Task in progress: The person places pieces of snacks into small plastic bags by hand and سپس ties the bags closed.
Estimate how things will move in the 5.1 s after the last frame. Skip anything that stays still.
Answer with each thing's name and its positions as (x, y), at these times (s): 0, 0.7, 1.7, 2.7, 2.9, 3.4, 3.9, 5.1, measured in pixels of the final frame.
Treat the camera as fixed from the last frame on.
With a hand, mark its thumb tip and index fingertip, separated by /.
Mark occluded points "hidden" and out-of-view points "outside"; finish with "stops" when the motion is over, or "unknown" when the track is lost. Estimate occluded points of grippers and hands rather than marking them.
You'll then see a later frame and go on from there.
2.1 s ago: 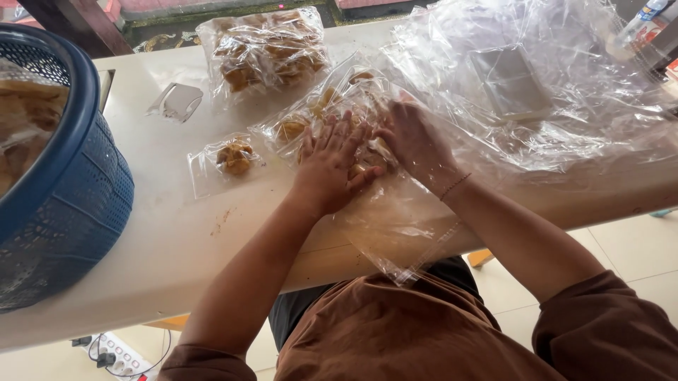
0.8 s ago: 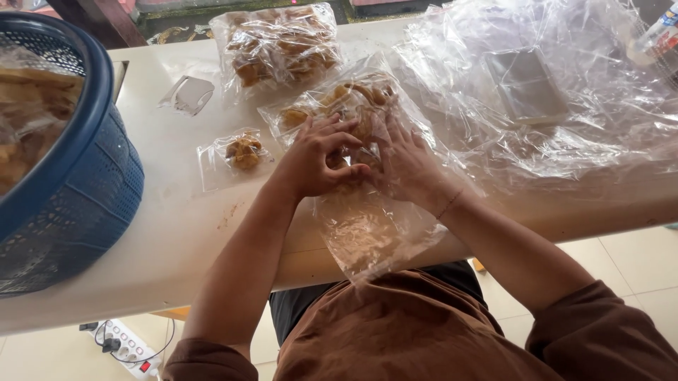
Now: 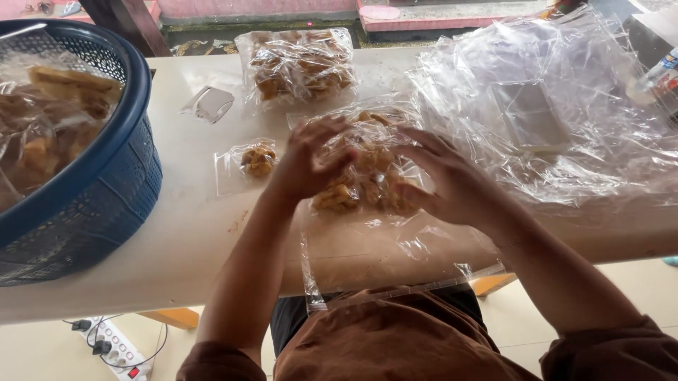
small clear bag of snacks: (255, 162) (247, 141) (369, 164) (376, 214) (374, 214) (375, 213) (375, 211) (383, 214)
left hand: (356, 158)/(352, 129) (261, 143)/(224, 124) (353, 168)/(353, 149) (353, 165)/(362, 158) (359, 170)/(359, 160) (354, 170)/(361, 161) (359, 177)/(359, 167) (360, 173)/(364, 167)
right hand: (398, 195)/(393, 150) (394, 127)/(389, 114) (379, 169)/(374, 158) (387, 161)/(383, 158) (381, 170)/(383, 162) (382, 160)/(380, 161) (379, 178)/(384, 163) (382, 177)/(382, 155)

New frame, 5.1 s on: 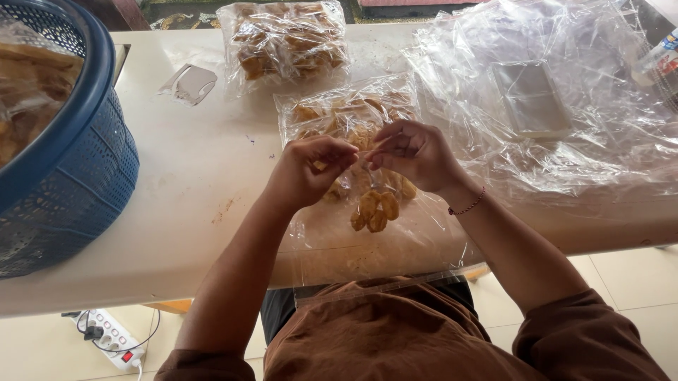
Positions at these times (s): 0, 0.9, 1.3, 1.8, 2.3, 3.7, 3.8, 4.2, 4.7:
small clear bag of snacks: (374, 204) (369, 202) (372, 200) (365, 200) (371, 202) (371, 197) (372, 197) (367, 195) (359, 196)
left hand: (350, 160)/(355, 154) (350, 158)/(358, 153) (352, 164)/(359, 159) (356, 158)/(358, 151) (359, 168)/(360, 159) (108, 111)/(79, 127) (86, 104)/(49, 112) (82, 158)/(54, 56) (87, 162)/(54, 105)
right hand: (374, 164)/(374, 141) (378, 152)/(375, 148) (375, 158)/(374, 153) (375, 153)/(374, 147) (373, 165)/(374, 155) (372, 159)/(370, 158) (373, 160)/(370, 158) (373, 167)/(366, 170) (372, 165)/(363, 166)

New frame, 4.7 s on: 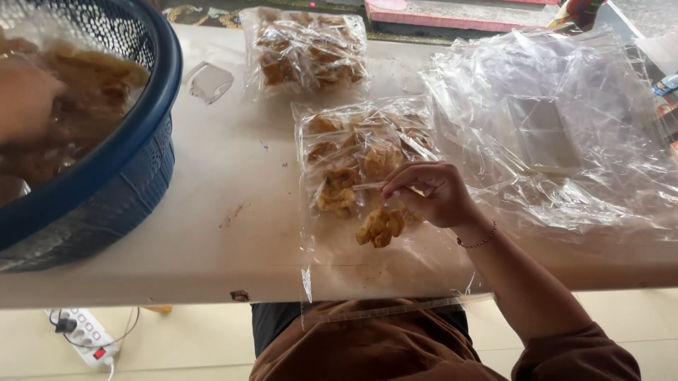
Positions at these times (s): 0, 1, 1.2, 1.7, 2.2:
small clear bag of snacks: (379, 220) (392, 224) (395, 221) stops
right hand: (394, 191)/(387, 191) (397, 189)/(395, 183) (399, 186)/(398, 179) stops

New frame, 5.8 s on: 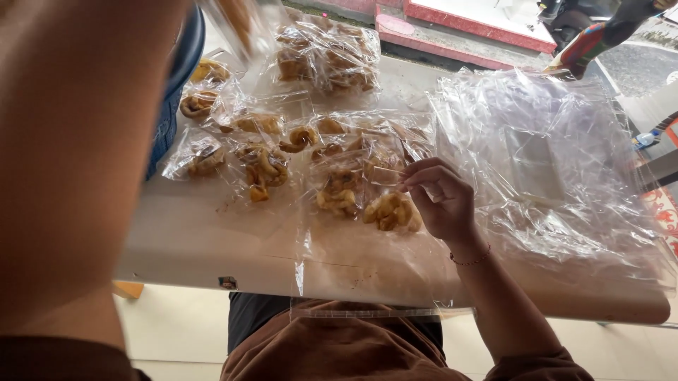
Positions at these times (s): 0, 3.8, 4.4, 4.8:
small clear bag of snacks: (390, 206) (394, 216) (395, 226) (390, 224)
handful of small snack packets: hidden (318, 38) (299, 123) (308, 114)
left hand: (281, 55)/(281, 9) (280, 27)/outside (286, 140)/(281, 75) (326, 168)/(319, 124)

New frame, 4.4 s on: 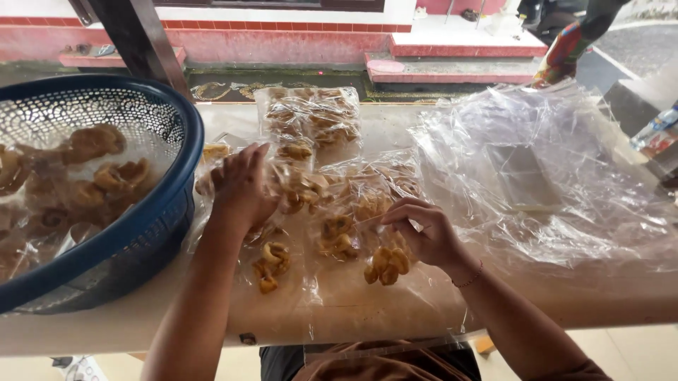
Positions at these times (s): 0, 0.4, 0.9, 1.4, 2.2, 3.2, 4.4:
small clear bag of snacks: (386, 259) (381, 258) (380, 255) (383, 253) (376, 253) (371, 250) (371, 246)
handful of small snack packets: (288, 182) (290, 175) (287, 181) (281, 169) stops
left hand: (279, 199)/(266, 147) (314, 218)/(303, 181) (296, 299)/(309, 233) (314, 230)/(307, 203) (358, 204)/(363, 194) (355, 207)/(360, 200) (356, 217)/(362, 210)
right hand: (393, 216)/(382, 224) (386, 216)/(379, 222) (382, 217)/(375, 224) (388, 209)/(384, 202) (384, 200)/(380, 195) (386, 205)/(386, 198) (388, 209)/(388, 203)

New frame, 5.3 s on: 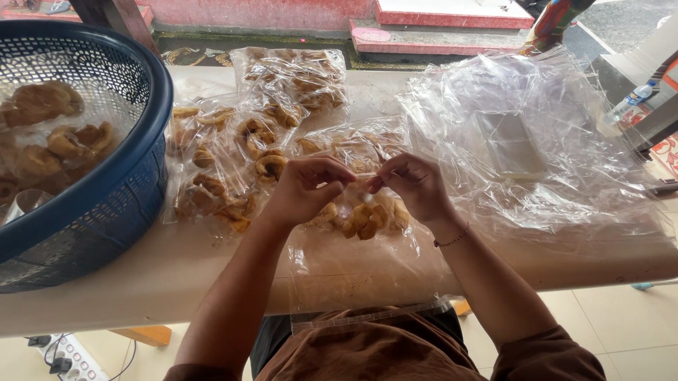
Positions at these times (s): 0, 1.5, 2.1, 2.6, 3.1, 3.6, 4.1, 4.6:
left hand: (345, 185)/(353, 177) (350, 189)/(339, 196) (353, 186)/(358, 177) (353, 193)/(355, 178) (353, 186)/(349, 187) (358, 191)/(362, 185) (354, 189)/(352, 189) (362, 190)/(361, 189)
right hand: (381, 174)/(378, 172) (373, 190)/(377, 178) (374, 177)/(370, 171) (371, 191)/(375, 182) (375, 179)/(371, 189) (375, 188)/(373, 180) (368, 186)/(367, 183) (368, 187)/(368, 183)

